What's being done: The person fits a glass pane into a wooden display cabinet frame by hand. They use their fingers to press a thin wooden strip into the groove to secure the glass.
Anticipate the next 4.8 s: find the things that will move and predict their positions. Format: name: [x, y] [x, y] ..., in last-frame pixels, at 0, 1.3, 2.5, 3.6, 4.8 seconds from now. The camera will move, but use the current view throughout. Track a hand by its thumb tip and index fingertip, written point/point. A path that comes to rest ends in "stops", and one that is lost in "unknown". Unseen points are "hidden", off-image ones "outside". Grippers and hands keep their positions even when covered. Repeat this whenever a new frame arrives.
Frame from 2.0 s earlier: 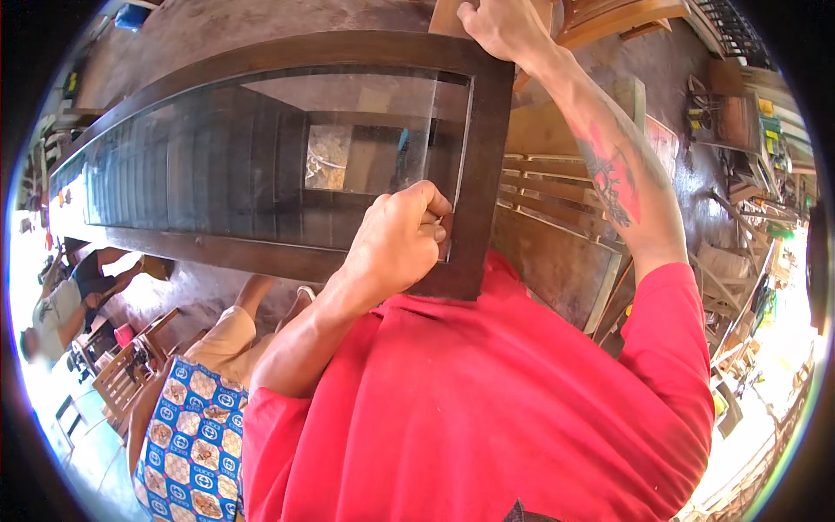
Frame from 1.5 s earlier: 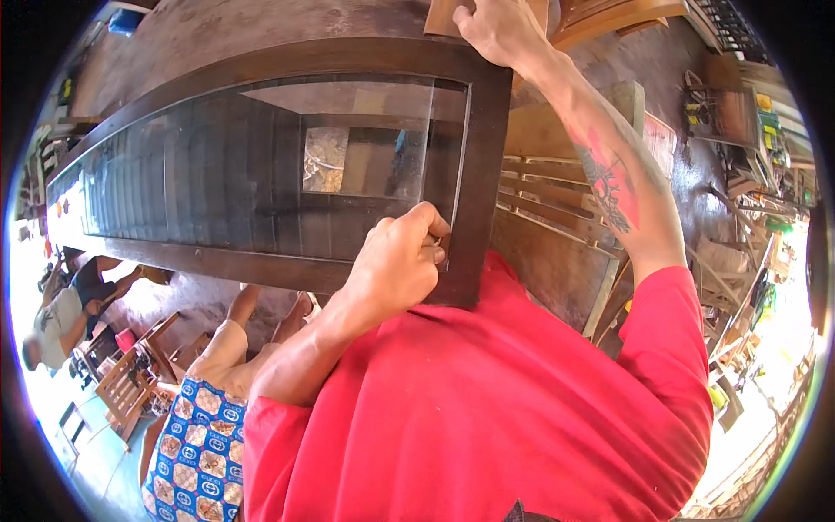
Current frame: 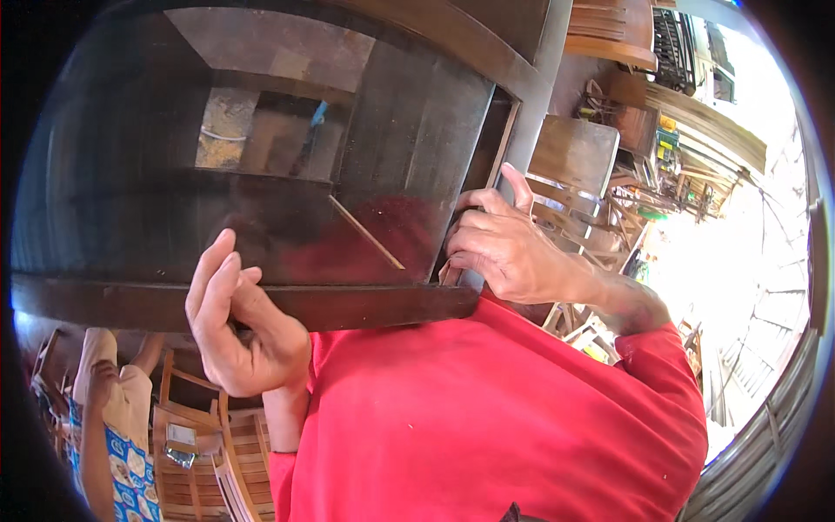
left hand: [229, 269]/[223, 251] [225, 291]/[233, 271] [226, 296]/[231, 272] [229, 288]/[231, 267] [224, 294]/[229, 267]
right hand: [460, 263]/[456, 257] [465, 273]/[465, 268] [474, 281]/[463, 272] [483, 275]/[468, 269] [469, 271]/[467, 262]

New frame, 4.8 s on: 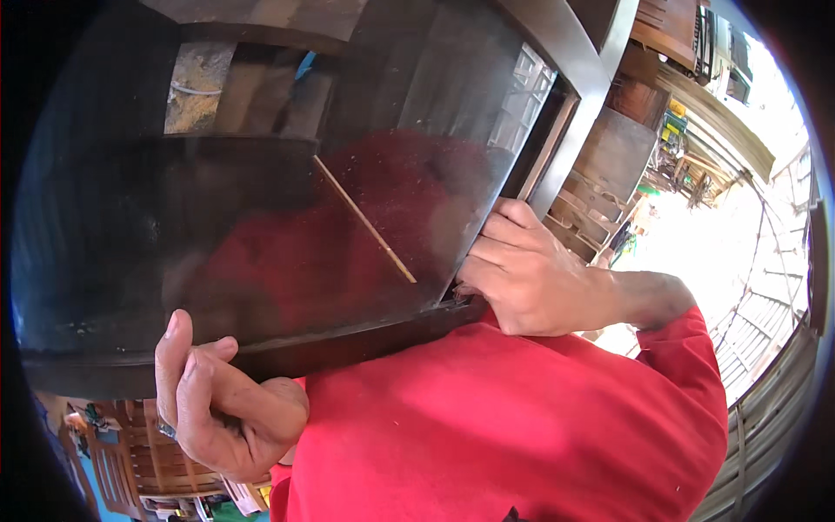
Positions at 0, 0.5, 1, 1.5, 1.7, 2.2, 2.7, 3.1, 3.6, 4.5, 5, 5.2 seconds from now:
small brown folded strip: hidden hidden hidden hidden hidden hidden hidden hidden [464, 297] [501, 270] [630, 292] [737, 200]
left hand: [187, 369]/[183, 344] [182, 371]/[179, 343] [183, 373]/[178, 344] [181, 374]/[178, 347] [178, 374]/[176, 347] [182, 378]/[177, 350] [185, 374]/[178, 347] [185, 369]/[183, 343] [184, 354]/[175, 339] [188, 358]/[178, 331] [470, 310]/[454, 286] [533, 308]/[514, 249]
right hand: [477, 288]/[478, 280] [475, 301]/[475, 287] [482, 302]/[476, 290] [484, 308]/[472, 294] [483, 312]/[475, 296] [481, 307]/[465, 292] [486, 305]/[470, 292] [495, 292]/[472, 287] [496, 287]/[473, 288] [508, 263]/[510, 268] [644, 256]/[636, 279] [740, 195]/[748, 196]

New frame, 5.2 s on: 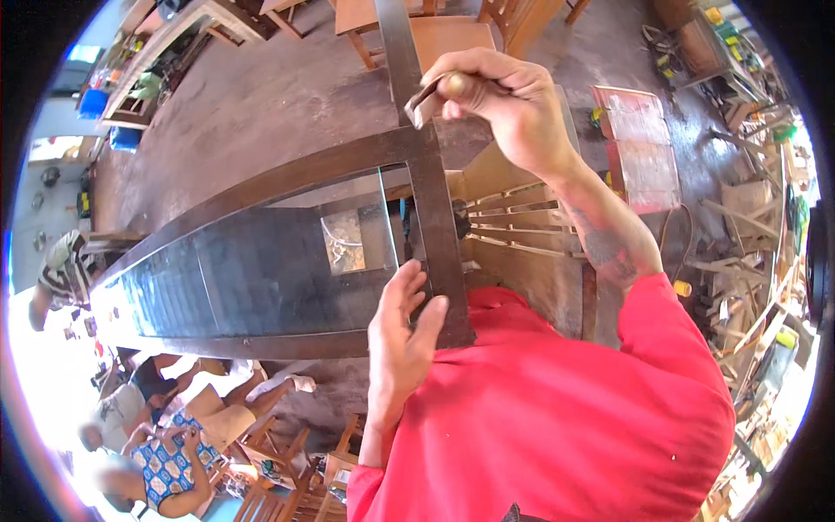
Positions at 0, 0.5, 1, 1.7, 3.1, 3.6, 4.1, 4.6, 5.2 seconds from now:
small brown folded strip: [424, 102] [415, 127] [430, 312] [401, 369] hidden hidden hidden hidden hidden
left hand: [437, 299]/[412, 265] [432, 264]/[412, 233] [370, 359]/[357, 320] [381, 399]/[378, 358] [395, 237]/[389, 226] [391, 184]/[386, 172] [398, 236]/[399, 218] [387, 182]/[387, 170] [395, 252]/[397, 236]
right hand: [445, 82]/[424, 84] [421, 114]/[412, 111] [433, 298]/[431, 293] [401, 382]/[403, 362] [521, 276]/[529, 266] [516, 257]/[521, 249] [516, 261]/[524, 251] stops

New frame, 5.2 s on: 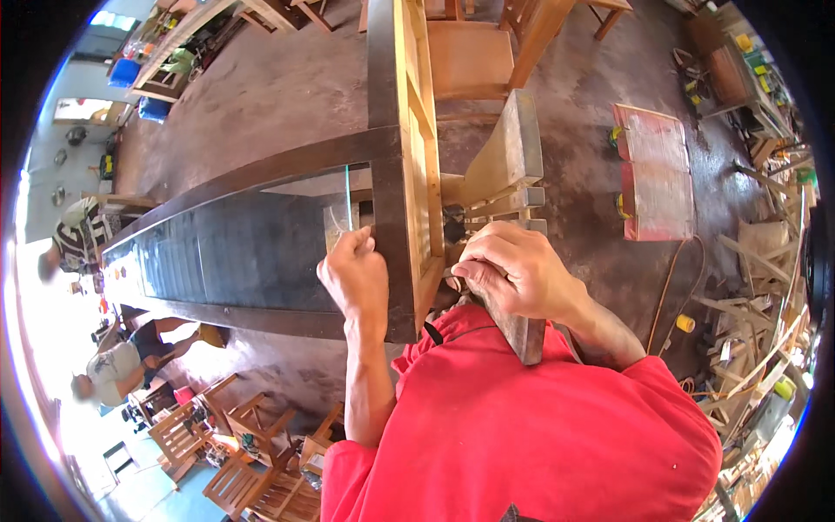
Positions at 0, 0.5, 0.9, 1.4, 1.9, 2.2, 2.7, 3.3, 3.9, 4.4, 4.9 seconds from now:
left hand: [363, 245]/[366, 230] [373, 202]/[372, 189] [372, 285]/[373, 264] [367, 174]/[367, 158] [374, 178]/[374, 173] [373, 200]/[376, 198] [387, 252]/[381, 232] [385, 235]/[380, 212] [384, 222]/[379, 200] [387, 227]/[382, 222] [376, 213]/[381, 206]
right hand: [460, 269]/[471, 264] [464, 257]/[471, 250] [466, 266]/[476, 260] [468, 252]/[476, 248] [472, 254]/[482, 249] [470, 257]/[479, 250] [469, 262]/[477, 255] [468, 260]/[478, 254] [469, 259]/[479, 253] [473, 257]/[482, 251] [472, 253]/[481, 248]

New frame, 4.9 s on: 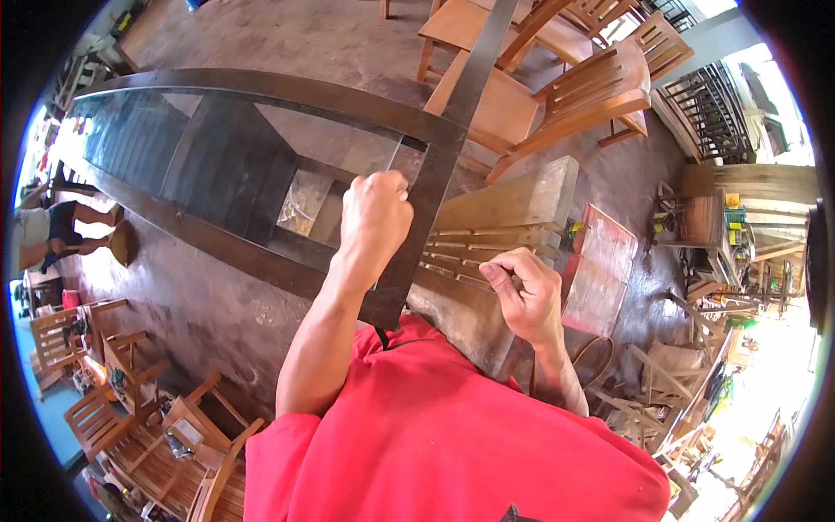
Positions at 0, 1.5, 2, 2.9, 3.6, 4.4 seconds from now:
left hand: [397, 193]/[402, 189] [371, 266]/[383, 239] [381, 257]/[391, 233] [386, 250]/[386, 224] [392, 209]/[384, 210] [382, 232]/[372, 214]
right hand: [487, 266]/[493, 266] [487, 270]/[493, 267] [475, 269]/[482, 271] [495, 180]/[508, 164] [380, 184]/[392, 177] [390, 200]/[372, 203]

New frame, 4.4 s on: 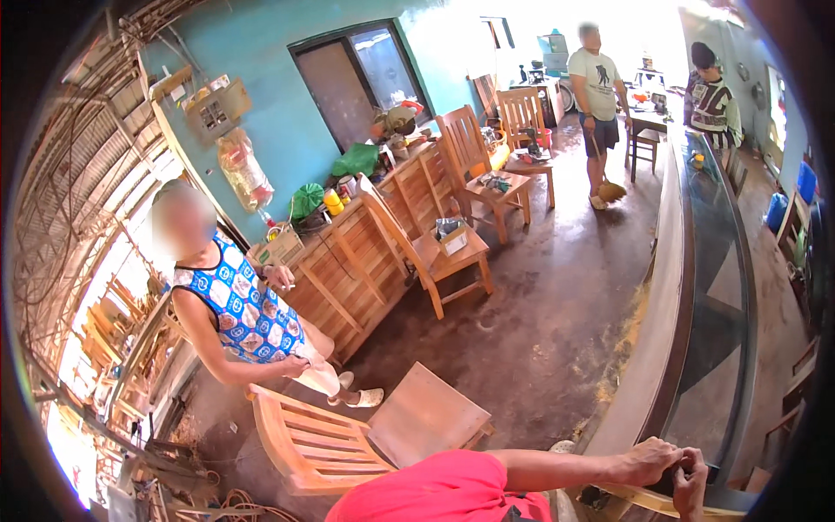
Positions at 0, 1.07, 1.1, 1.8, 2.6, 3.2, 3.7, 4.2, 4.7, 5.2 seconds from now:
left hand: [663, 466]/[674, 458] [660, 467]/[663, 468] [658, 468]/[662, 469] [678, 477]/[689, 470] [653, 464]/[663, 461] [656, 466]/[664, 463] stops
right hand: [679, 468]/[681, 457] [703, 459]/[705, 455] [709, 456]/[710, 453] [712, 457]/[715, 453] [722, 453]/[724, 451] [726, 453]/[727, 452] [743, 462]/[758, 466] [727, 458]/[735, 461] [731, 453]/[728, 471] [733, 452]/[727, 474]

